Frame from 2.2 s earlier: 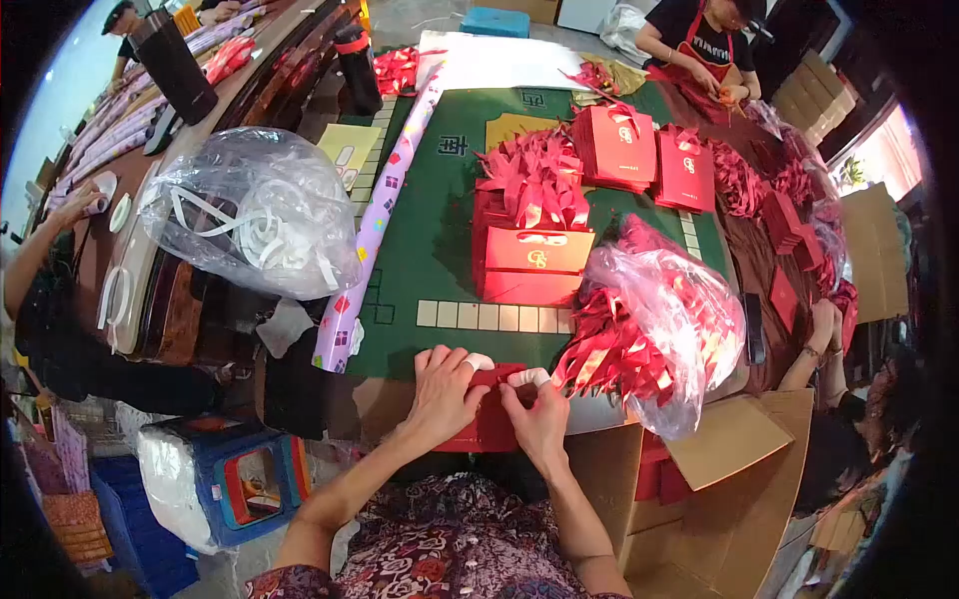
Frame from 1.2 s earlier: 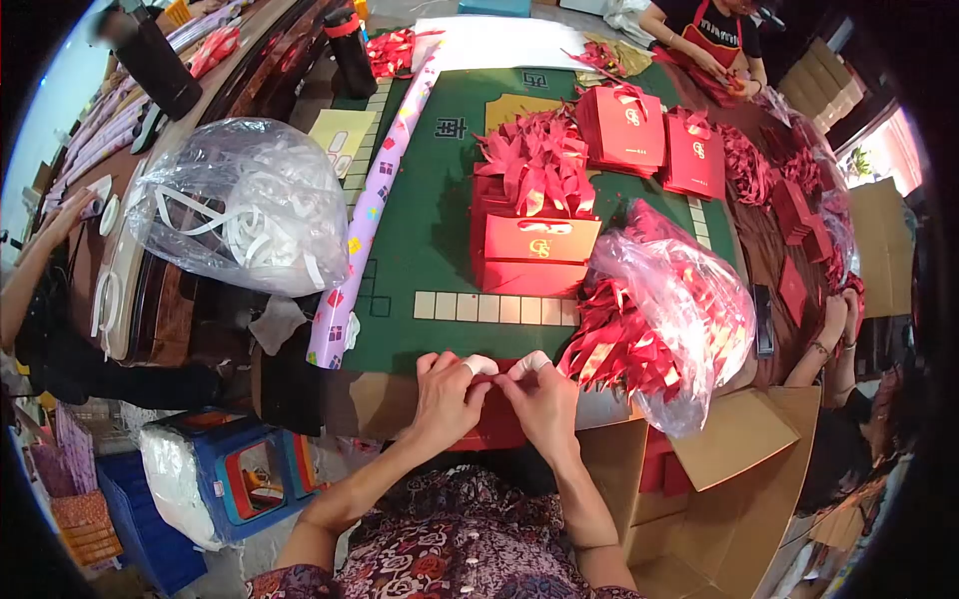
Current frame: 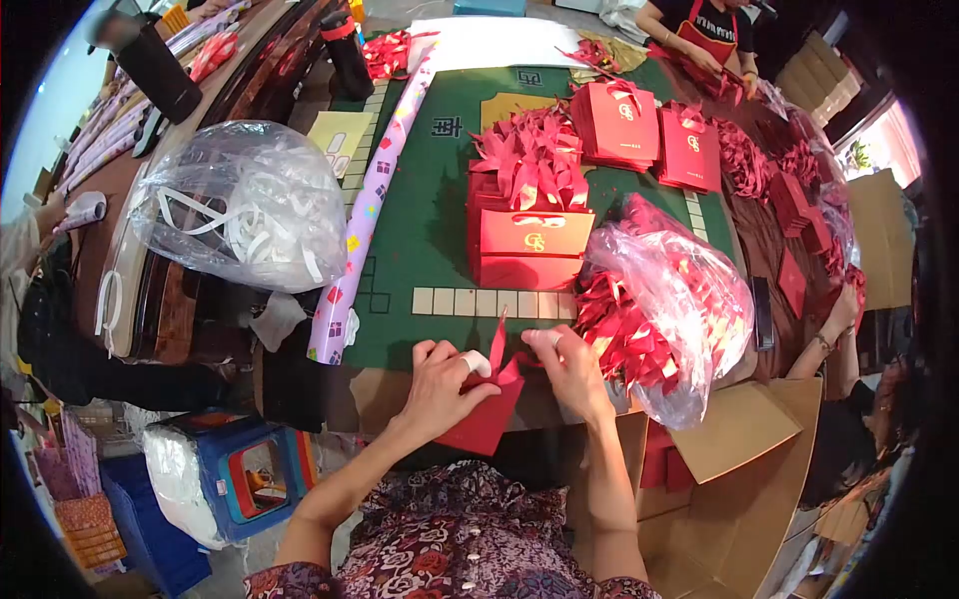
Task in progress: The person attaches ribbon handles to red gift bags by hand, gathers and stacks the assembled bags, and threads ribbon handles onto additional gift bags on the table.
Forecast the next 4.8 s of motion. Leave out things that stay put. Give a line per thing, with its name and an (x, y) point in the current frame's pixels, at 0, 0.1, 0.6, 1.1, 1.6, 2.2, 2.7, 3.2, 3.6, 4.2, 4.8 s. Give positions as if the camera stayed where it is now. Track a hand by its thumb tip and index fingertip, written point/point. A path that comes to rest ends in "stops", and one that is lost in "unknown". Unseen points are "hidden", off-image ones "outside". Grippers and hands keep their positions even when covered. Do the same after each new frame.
red gift bag with gold logo: (477, 407) (476, 407) (464, 397) (447, 410) (432, 391) (444, 408) (477, 410) (495, 403) (498, 399) (507, 396) (513, 390)
left hand: (499, 394)/(484, 376) (497, 391)/(481, 372) (475, 357)/(480, 344) (483, 367)/(488, 355) (482, 404)/(474, 391) (444, 376)/(452, 352) (457, 369)/(462, 364) (461, 382)/(468, 371) stops
right hand: (535, 343)/(532, 335) (533, 366)/(527, 345) (512, 373)/(508, 362) (464, 441)/(458, 428) (487, 386)/(481, 379) (470, 390)/(472, 386) (483, 391)/(487, 381) (485, 389)/(490, 382) (483, 387)/(490, 381) (483, 390)/(495, 386) (484, 388)/(490, 379)

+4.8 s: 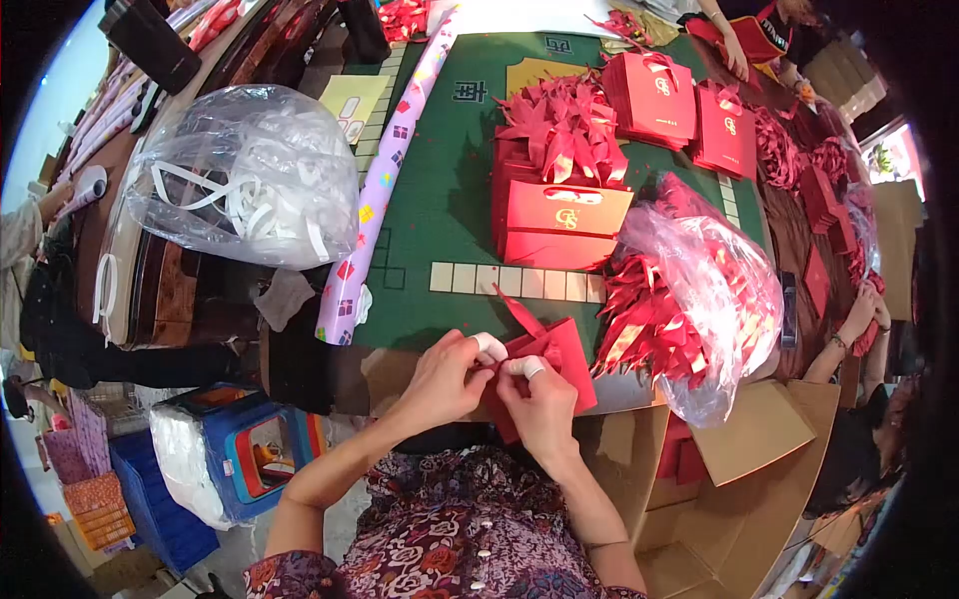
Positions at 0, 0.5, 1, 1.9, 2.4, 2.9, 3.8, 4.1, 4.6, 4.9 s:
red gift bag with gold logo: (536, 379) (527, 395) (526, 402) (527, 403) (526, 402) (525, 404) (537, 410) (528, 413) (502, 391) (507, 373)
red ribbon handle: (532, 329) (528, 324) (535, 411) (533, 378) (530, 376) (532, 377) (549, 334) (538, 326) (491, 297) (514, 292)
left hand: (486, 373)/(497, 357) (498, 379)/(502, 361) (500, 381)/(509, 366) (497, 337)/(501, 326) (488, 343)/(492, 334) (503, 340)/(501, 332) (514, 403)/(513, 361) (499, 404)/(502, 364) (505, 387)/(496, 330) (504, 372)/(505, 334)
right hand: (505, 376)/(513, 366) (535, 346)/(539, 339) (523, 365)/(526, 362) (549, 311)/(549, 307) (552, 317)/(557, 308) (531, 325)/(530, 317) (565, 293)/(564, 299) (564, 280)/(562, 283) (475, 438)/(514, 367) (542, 387)/(562, 350)

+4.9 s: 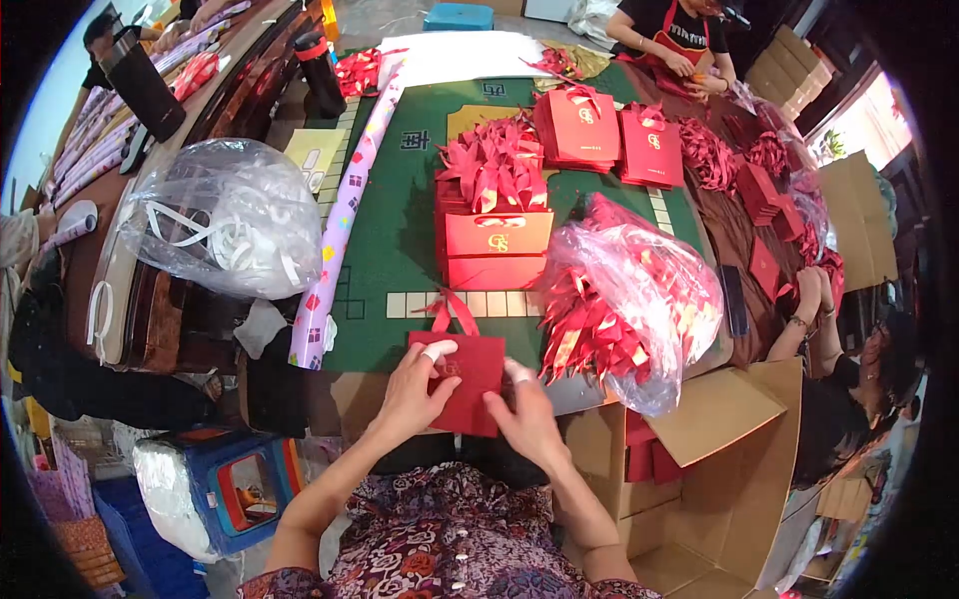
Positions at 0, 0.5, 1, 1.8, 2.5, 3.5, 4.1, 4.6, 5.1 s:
red gift bag with gold logo: (458, 382) (460, 380) (458, 386) (465, 388) (452, 395) (440, 381) (435, 377) (438, 366) (433, 377)
red ribbon handle: (457, 310) (458, 307) (445, 310) (448, 319) (453, 327) (427, 298) (437, 308) stops
red ribbon handle: hidden (554, 367) (529, 357) (480, 355) (493, 382) (484, 365) (464, 367) (455, 349) (462, 324)
left hand: (456, 381)/(452, 346) (461, 363)/(465, 334) (459, 367)/(461, 336) (463, 365)/(470, 352) (463, 377)/(470, 370) (457, 348)/(444, 333) (452, 394)/(466, 393) (440, 382)/(459, 387) (411, 345)/(414, 325)
right hand: (492, 392)/(506, 358) (556, 379)/(556, 371) (473, 381)/(481, 371) (479, 363)/(489, 357) (479, 363)/(484, 361) (492, 388)/(493, 384) (470, 333)/(486, 332) (440, 415)/(431, 399) (435, 360)/(440, 349)

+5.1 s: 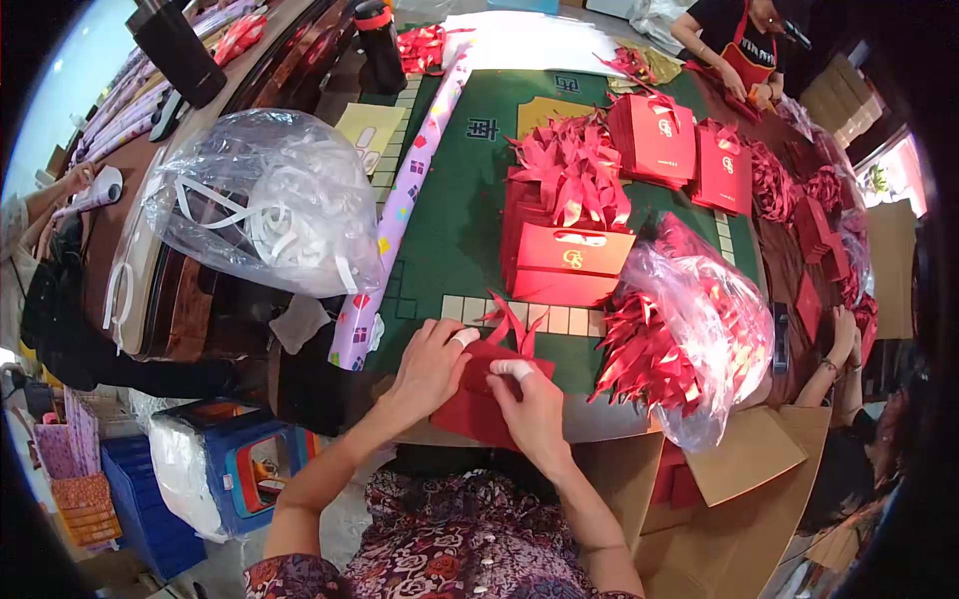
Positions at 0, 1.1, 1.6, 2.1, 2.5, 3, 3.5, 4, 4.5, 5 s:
red gift bag with gold logo: (487, 394) (497, 401) (505, 410) (502, 421) (504, 420) (504, 415) (511, 411) (507, 440) (526, 424) (572, 270)
red ribbon handle: (502, 314) (499, 315) (502, 325) (501, 340) (508, 344) (509, 342) (520, 339) (535, 355) hidden hidden
red ribbon handle: (526, 343) (522, 341) (511, 383) (519, 415) (505, 402) (505, 399) (508, 396) (546, 375) (553, 357) hidden
left hand: (466, 357)/(473, 336) (470, 363)/(473, 356) (488, 384)/(481, 369) (491, 395)/(493, 384) (480, 364)/(478, 352) (499, 345)/(495, 334) (499, 365)/(483, 327) (488, 424)/(490, 390) (499, 410)/(502, 378) (540, 276)/(519, 239)
right hand: (492, 378)/(499, 366) (492, 375)/(503, 367) (513, 368)/(518, 363) (494, 370)/(497, 371) (550, 321)/(551, 320) (529, 343)/(533, 336) (538, 340)/(535, 335) (556, 314)/(552, 320) (530, 363)/(518, 345) (639, 244)/(673, 216)

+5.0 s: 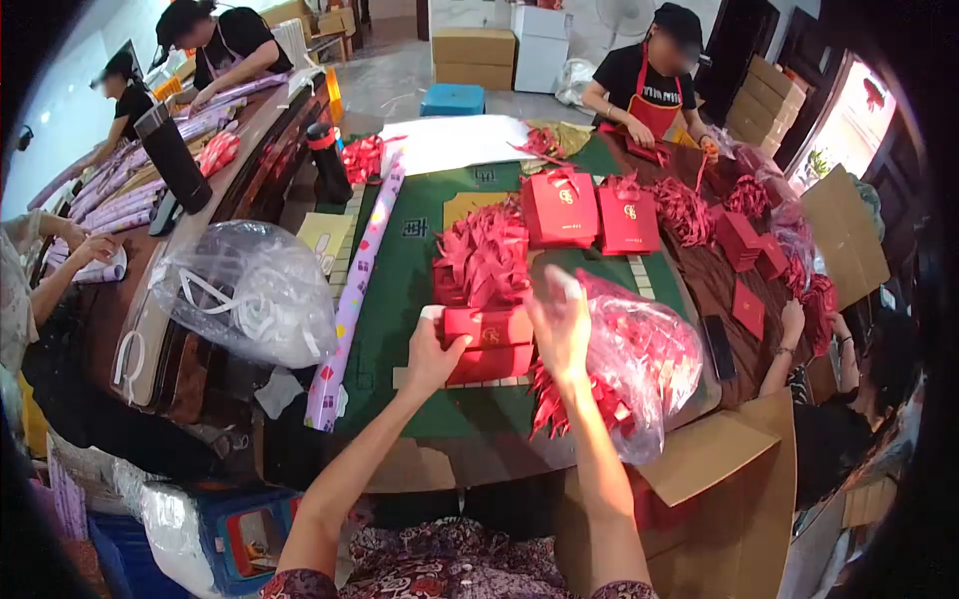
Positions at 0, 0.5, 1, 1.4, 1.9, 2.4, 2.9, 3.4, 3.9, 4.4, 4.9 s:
red gift bag with gold logo: (487, 329) (485, 324) (480, 311) (470, 311) (459, 318) hidden hidden hidden hidden hidden hidden
stack of red gift bags with ribbons: (485, 311) (484, 304) (479, 290) (469, 291) (456, 299) (445, 370) (429, 406) (420, 415) stops
left hand: (465, 340)/(445, 313) (471, 331)/(419, 286) (471, 316)/(440, 277) (460, 318)/(444, 285) (437, 330)/(432, 297) (422, 411)/(400, 371) (424, 397)/(410, 361) (370, 388)/(349, 357) (392, 392)/(392, 371) (427, 460)/(393, 355) (383, 406)/(379, 392)
right hand: (528, 297)/(553, 269) (502, 337)/(541, 302) (496, 320)/(532, 288) (488, 321)/(526, 288) (465, 334)/(518, 289) (472, 399)/(489, 349) (461, 445)/(464, 400) (461, 451)/(462, 408) (463, 450)/(464, 407) (462, 451)/(463, 405) (465, 459)/(462, 414)

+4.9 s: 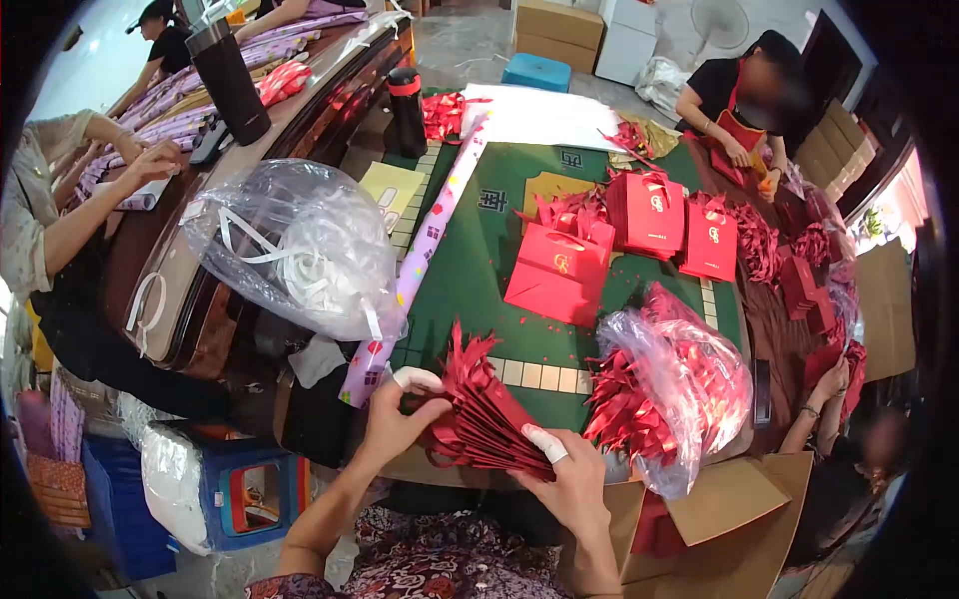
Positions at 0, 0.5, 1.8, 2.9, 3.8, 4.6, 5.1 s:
stack of red gift bags with ribbons: (484, 422) (490, 422) (503, 420) stops
left hand: (438, 398)/(436, 383) (448, 415)/(453, 402) (487, 456)/(481, 350) (478, 467)/(467, 371) (482, 463)/(472, 365) (480, 455)/(475, 388) (479, 455)/(474, 387)
right hand: (517, 472)/(529, 427) (518, 470)/(530, 428) (523, 468)/(552, 419) (499, 477)/(556, 406) (498, 477)/(558, 400) (532, 471)/(562, 453) (535, 465)/(569, 441)

